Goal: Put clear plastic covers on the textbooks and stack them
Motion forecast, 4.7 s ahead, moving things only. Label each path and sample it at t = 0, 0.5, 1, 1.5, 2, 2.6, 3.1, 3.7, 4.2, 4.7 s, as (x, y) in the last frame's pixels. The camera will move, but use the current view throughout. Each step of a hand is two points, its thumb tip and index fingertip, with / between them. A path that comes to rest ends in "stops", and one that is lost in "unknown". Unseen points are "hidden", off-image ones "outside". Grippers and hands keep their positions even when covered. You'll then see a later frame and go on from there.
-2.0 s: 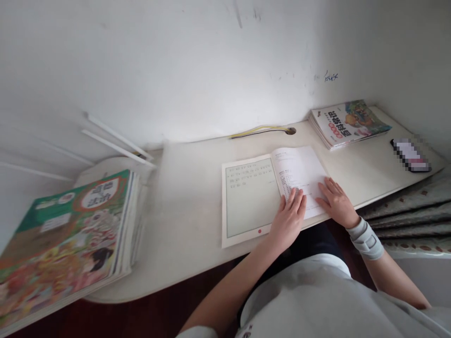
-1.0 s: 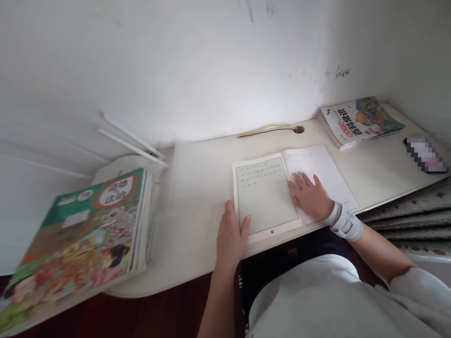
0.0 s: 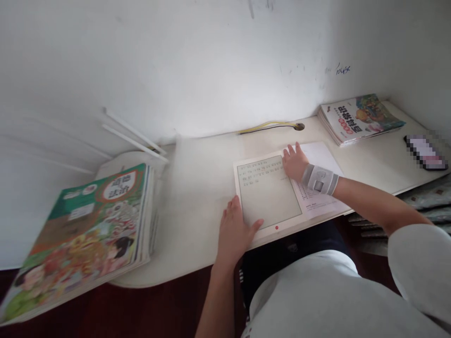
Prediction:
orange workbook in clear cover: (290, 188) (294, 180) (289, 187) (290, 186) (296, 184) (310, 177) (320, 176) (319, 175) (316, 178) (315, 178)
left hand: (257, 219)/(237, 197) (246, 221)/(236, 201) (248, 221)/(234, 200) (254, 227)/(240, 202) (224, 200)/(232, 198) (287, 166)/(291, 166) (298, 199)/(293, 185) (300, 202)/(292, 187) (299, 208)/(292, 192) (301, 208)/(293, 192)
right hand: (286, 166)/(281, 159) (288, 162)/(291, 146) (289, 169)/(285, 157) (288, 162)/(286, 151) (293, 206)/(296, 182) (322, 176)/(307, 167) (339, 164)/(338, 152) (292, 181)/(286, 171) (336, 175)/(341, 163) (333, 183)/(333, 164)

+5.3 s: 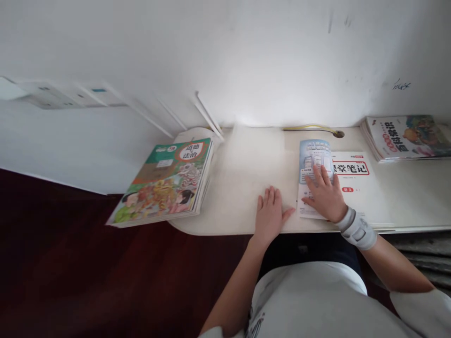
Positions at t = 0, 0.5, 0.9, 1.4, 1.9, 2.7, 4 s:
orange workbook in clear cover: (338, 183) (333, 184) (334, 184) (332, 185) (333, 187) (332, 186) (326, 187)
left hand: (290, 207)/(278, 190) (286, 204)/(277, 189) (296, 214)/(289, 194) (295, 212)/(287, 194) (296, 212)/(287, 191) (311, 225)/(309, 206) (307, 223)/(313, 219)
right hand: (303, 196)/(304, 176) (297, 195)/(301, 178) (298, 189)/(298, 172) (304, 166)/(309, 149) (304, 169)/(307, 153) (304, 161)/(305, 148) (307, 165)/(305, 151)

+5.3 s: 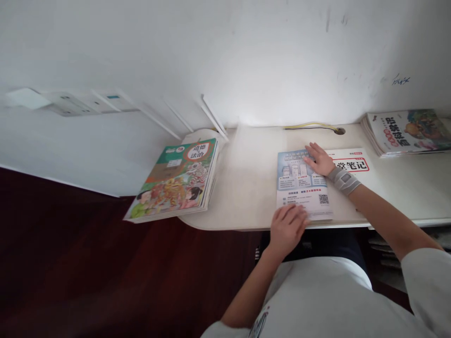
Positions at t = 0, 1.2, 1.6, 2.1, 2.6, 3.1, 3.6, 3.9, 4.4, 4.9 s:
orange workbook in clear cover: (324, 184) (354, 183) (350, 184) (339, 203) (333, 200) (327, 181) stops
left hand: (300, 219)/(303, 211) (358, 168)/(351, 148) (347, 167)/(342, 153) (311, 166)/(301, 171) (314, 159)/(312, 162) (296, 153)/(297, 155) (335, 187)/(324, 171) (335, 188)/(325, 170) (325, 184)/(321, 166) (299, 163)/(287, 158)
right hand: (303, 160)/(305, 148) (391, 184)/(370, 163) (389, 197)/(402, 178) (382, 182)/(390, 185) (378, 183)/(378, 185) (356, 154)/(356, 152) (355, 153)/(357, 151) (341, 158)/(344, 149) (329, 180)/(330, 164) (358, 163)/(363, 155)

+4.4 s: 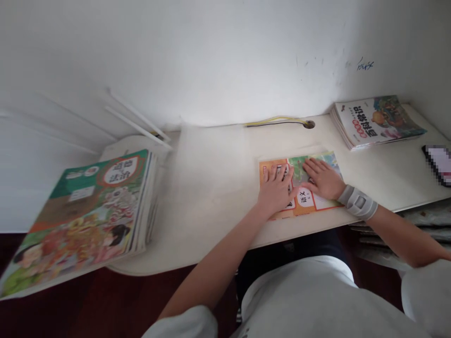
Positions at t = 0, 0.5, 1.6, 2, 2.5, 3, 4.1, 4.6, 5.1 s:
left hand: (298, 188)/(292, 168) (267, 168)/(253, 162) (265, 154)/(264, 145) (267, 159)/(264, 161) (272, 162)/(267, 165) unknown
right hand: (302, 184)/(303, 164) (331, 160)/(336, 150) (329, 145)/(329, 147) (332, 149)/(335, 152) (322, 153)/(333, 158) (303, 159)/(301, 158) (325, 147)/(322, 146) (326, 146)/(324, 146) (329, 144)/(326, 146)

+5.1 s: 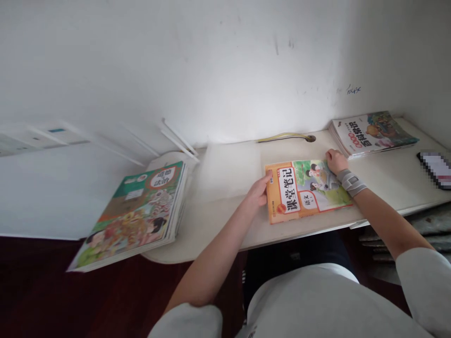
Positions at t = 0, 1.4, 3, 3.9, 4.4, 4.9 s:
orange workbook in clear cover: (307, 189) (329, 212) (377, 123) (361, 130) stops
left hand: (274, 171)/(283, 177) (290, 217)/(291, 211) (347, 133)/(344, 121) (253, 216)/(256, 200) unknown
right hand: (327, 154)/(326, 156) (341, 172)/(338, 178) (386, 135)/(386, 135) (353, 116)/(352, 119) (349, 113)/(354, 121) (349, 115)/(353, 122)

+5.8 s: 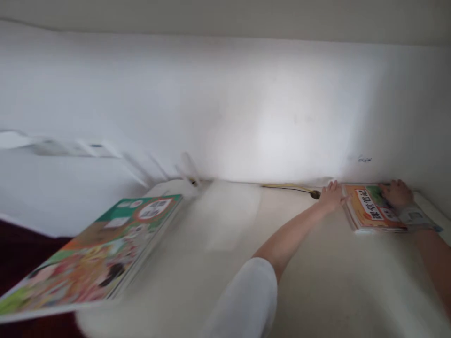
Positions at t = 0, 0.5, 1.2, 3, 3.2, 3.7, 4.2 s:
green illustrated textbook: (99, 249) (99, 249) (99, 249) (103, 255) (107, 251) (237, 232) (242, 247)
clear plastic book cover: (222, 216) (235, 221) (267, 242) (260, 265) (262, 263) (295, 272) (292, 264)
left hand: (347, 199)/(340, 186) (243, 236)/(236, 227) (244, 247)/(263, 247) (132, 265)/(144, 255) (130, 264)/(124, 265) (181, 252)/(191, 247) (211, 259)/(214, 254)
right hand: (379, 183)/(385, 182) (300, 231)/(297, 222) (320, 219)/(317, 209) (315, 292)/(321, 265) (314, 292)/(320, 265) stops

